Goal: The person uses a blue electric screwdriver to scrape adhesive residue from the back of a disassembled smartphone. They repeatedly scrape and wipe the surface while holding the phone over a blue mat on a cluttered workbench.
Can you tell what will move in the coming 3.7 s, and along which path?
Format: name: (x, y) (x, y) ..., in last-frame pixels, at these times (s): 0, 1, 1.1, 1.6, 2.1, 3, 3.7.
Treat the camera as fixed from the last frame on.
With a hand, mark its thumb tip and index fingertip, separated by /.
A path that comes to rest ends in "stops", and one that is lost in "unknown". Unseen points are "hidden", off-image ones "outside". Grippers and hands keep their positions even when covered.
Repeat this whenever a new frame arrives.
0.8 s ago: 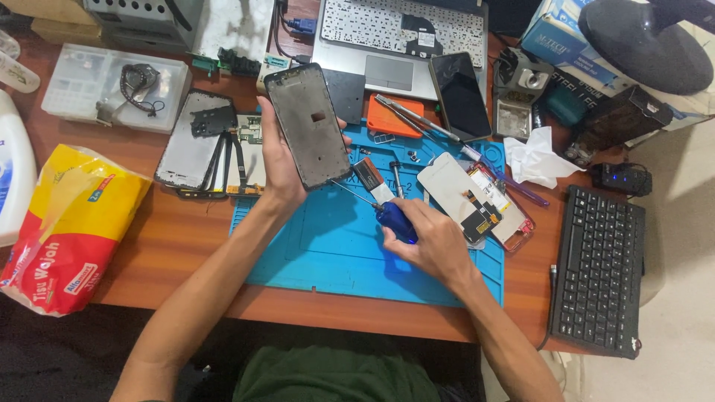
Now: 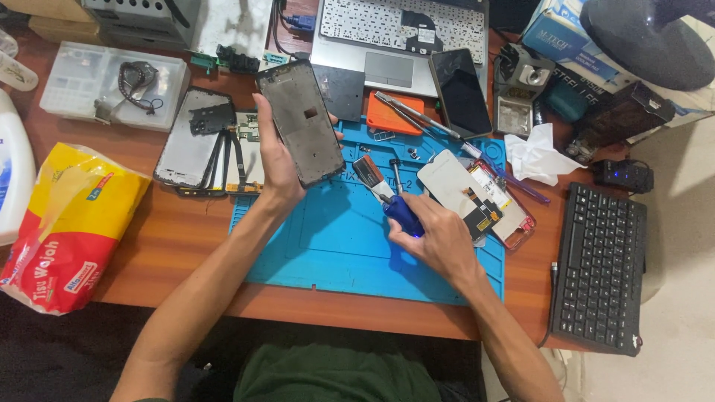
disassembled smartphone frame: (301, 123) (342, 153) (342, 155) (343, 157) (345, 158) (355, 185) (355, 185)
blue electric screwdriver: (402, 214) (413, 203) (414, 205) (413, 205) (414, 206) (429, 196) (422, 199)
left hand: (255, 104)/(322, 103) (323, 118)/(362, 136) (325, 120)/(362, 136) (328, 122)/(360, 138) (326, 120)/(360, 138) (355, 156)/(387, 136) (362, 157)/(391, 142)
right hand: (386, 221)/(400, 200) (397, 210)/(413, 187) (396, 211)/(412, 188) (396, 211)/(411, 187) (395, 211)/(411, 187) (413, 193)/(427, 181) (404, 199)/(420, 185)

